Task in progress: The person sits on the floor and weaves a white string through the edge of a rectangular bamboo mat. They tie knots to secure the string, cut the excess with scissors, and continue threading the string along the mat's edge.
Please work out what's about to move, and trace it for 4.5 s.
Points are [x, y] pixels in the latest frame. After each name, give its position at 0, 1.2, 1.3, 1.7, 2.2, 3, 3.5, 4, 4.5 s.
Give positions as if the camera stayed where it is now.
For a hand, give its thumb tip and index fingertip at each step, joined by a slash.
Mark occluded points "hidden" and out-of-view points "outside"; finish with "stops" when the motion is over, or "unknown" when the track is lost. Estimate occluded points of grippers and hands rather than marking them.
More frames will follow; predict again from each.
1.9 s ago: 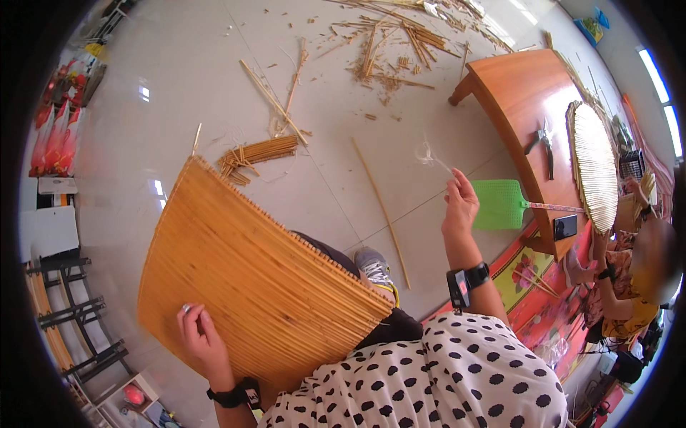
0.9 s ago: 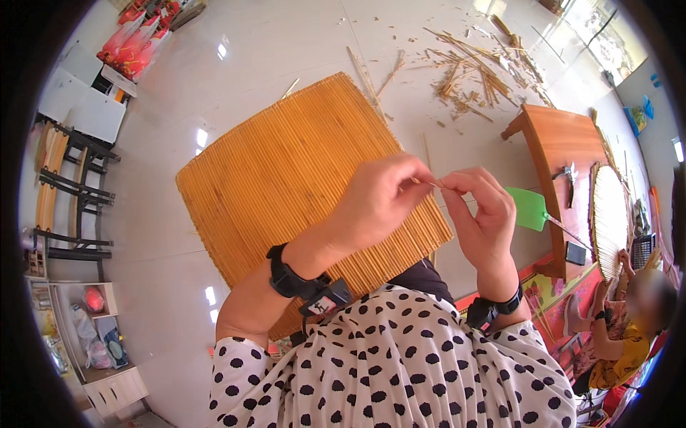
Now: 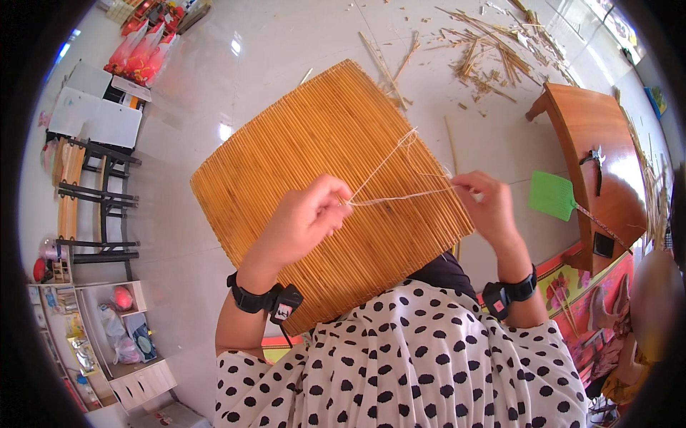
white string: [388, 199] [363, 265] [351, 265] [305, 251] [328, 271] [324, 269] [314, 273] [331, 268] [328, 278]
left hand: [345, 208]/[345, 206] [147, 191]/[148, 189] [151, 190]/[155, 185] [170, 172]/[178, 165] [274, 271]/[287, 256] [237, 284]/[235, 254] [249, 284]/[247, 275] [280, 275]/[278, 274] [269, 274]/[267, 275]
right hand: [459, 186]/[456, 179] [543, 283]/[546, 276] [541, 290]/[544, 282] [540, 287]/[536, 272] [508, 224]/[501, 220] [401, 226]/[401, 223] [393, 237]/[391, 235] [374, 233]/[375, 232] [368, 224]/[370, 225]

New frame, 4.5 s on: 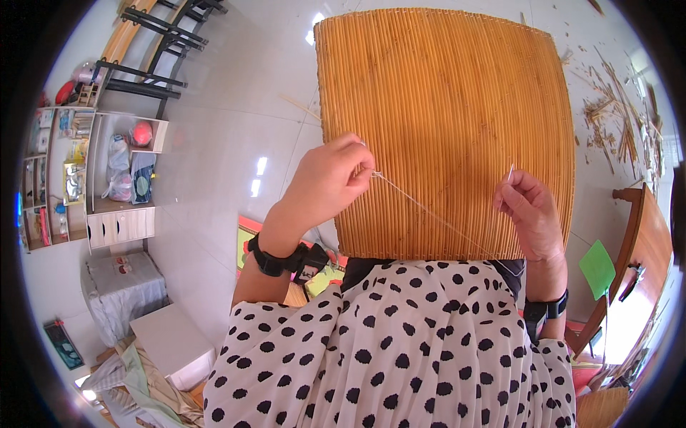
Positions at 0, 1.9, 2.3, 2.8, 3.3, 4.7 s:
white string: [431, 213] [470, 206] [474, 210] [469, 209] [470, 210] [465, 210]
metal sewing needle: [511, 172] [482, 147] [482, 146] [482, 146] [481, 144] hidden
left hand: [363, 171]/[363, 171] [470, 146]/[467, 141] [480, 143]/[478, 139] [474, 138]/[467, 141] [468, 133]/[463, 137] [478, 156]/[471, 161]
right hand: [504, 187]/[503, 188] [485, 152]/[484, 148] [463, 164]/[465, 158] [488, 150]/[489, 143] [493, 146]/[489, 139] [477, 151]/[480, 156]

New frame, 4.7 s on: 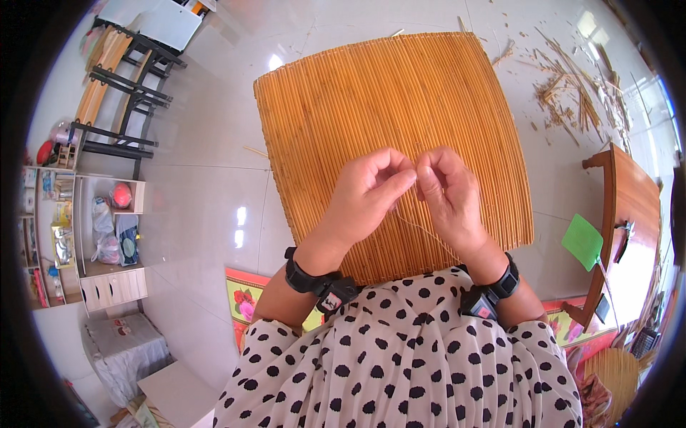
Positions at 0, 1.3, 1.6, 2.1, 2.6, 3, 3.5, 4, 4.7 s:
white string: [414, 226] [420, 225] [420, 224] [420, 225] [419, 224] [419, 225] [417, 224] [428, 228] [403, 256]
left hand: [415, 173]/[410, 180] [413, 174]/[405, 170] [414, 174]/[404, 170] [413, 174]/[404, 171] [413, 173]/[403, 170] [412, 172]/[403, 170] [412, 170]/[406, 168] [412, 205]/[411, 207] [423, 344]/[441, 341]
right hand: [417, 168]/[422, 172] [410, 180]/[412, 179] [410, 181]/[414, 180] [410, 180]/[416, 179] [410, 180]/[418, 179] [410, 179]/[418, 178] [409, 181]/[417, 179] [415, 178]/[420, 177] [430, 173]/[430, 171]

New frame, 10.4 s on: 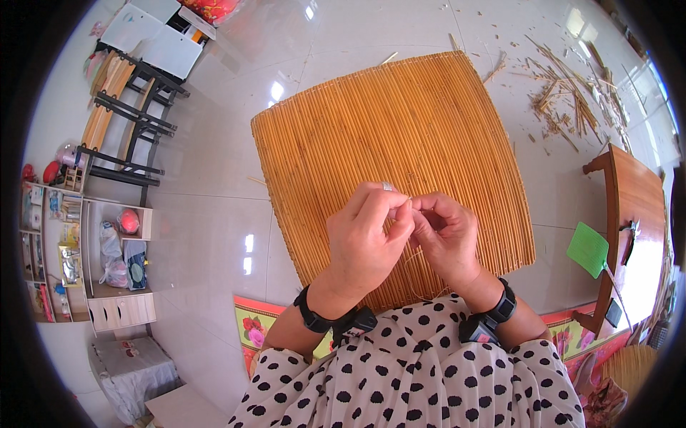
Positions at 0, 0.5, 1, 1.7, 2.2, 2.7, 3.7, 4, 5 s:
white string: [413, 258] [412, 258] [410, 258] [408, 260] [408, 261] [410, 256] [378, 201] [347, 200] [418, 210]
metal sewing needle: hidden hidden [409, 204] [408, 215] [408, 217] [397, 252] [302, 167] hidden hidden
left hand: [404, 205]/[399, 201] [409, 203]/[402, 200] [403, 203]/[398, 206] [411, 221]/[405, 229] [406, 224]/[407, 226] [401, 220]/[403, 231] [337, 177]/[340, 169] [245, 146]/[257, 145] [264, 142]/[272, 141]
right hand: [407, 211]/[408, 210] [406, 212]/[408, 210] [412, 211]/[411, 204] [414, 215]/[415, 215] [414, 218]/[411, 214] [420, 211]/[409, 201] [413, 204]/[402, 223] [429, 227]/[425, 247] [543, 261]/[540, 270]

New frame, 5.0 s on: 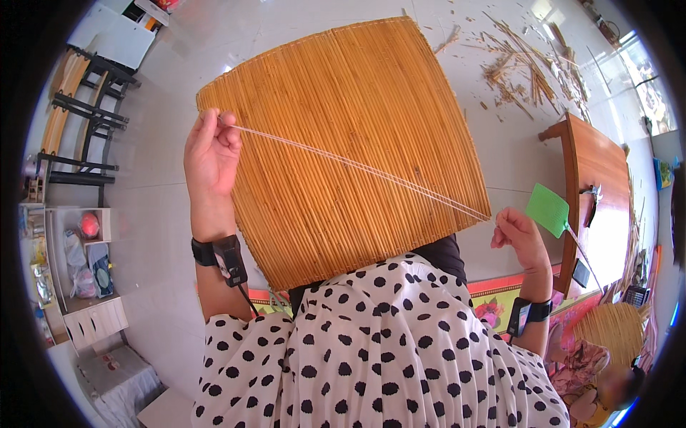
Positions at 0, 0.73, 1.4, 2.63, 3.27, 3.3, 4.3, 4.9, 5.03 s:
white string: [362, 168] [386, 194] [322, 156] [317, 154] [352, 175] [350, 173] [346, 153] [388, 173] [371, 167]
metal sewing needle: hidden hidden hidden hidden hidden hidden [198, 102] [309, 155] [336, 158]
left hand: [208, 113]/[215, 112] [357, 179]/[375, 145] [413, 205]/[410, 196] [401, 200]/[396, 195] [267, 120]/[264, 110] [265, 119]/[263, 110] [199, 106]/[205, 109] [304, 127]/[310, 131] [331, 140]/[335, 143]
right hand: [500, 219]/[498, 227] [452, 222]/[454, 235] [424, 201]/[422, 208] [421, 202]/[419, 203] [473, 200]/[473, 207] [474, 200]/[473, 207] [494, 204]/[492, 207] [447, 164]/[440, 123] [394, 152]/[387, 99]

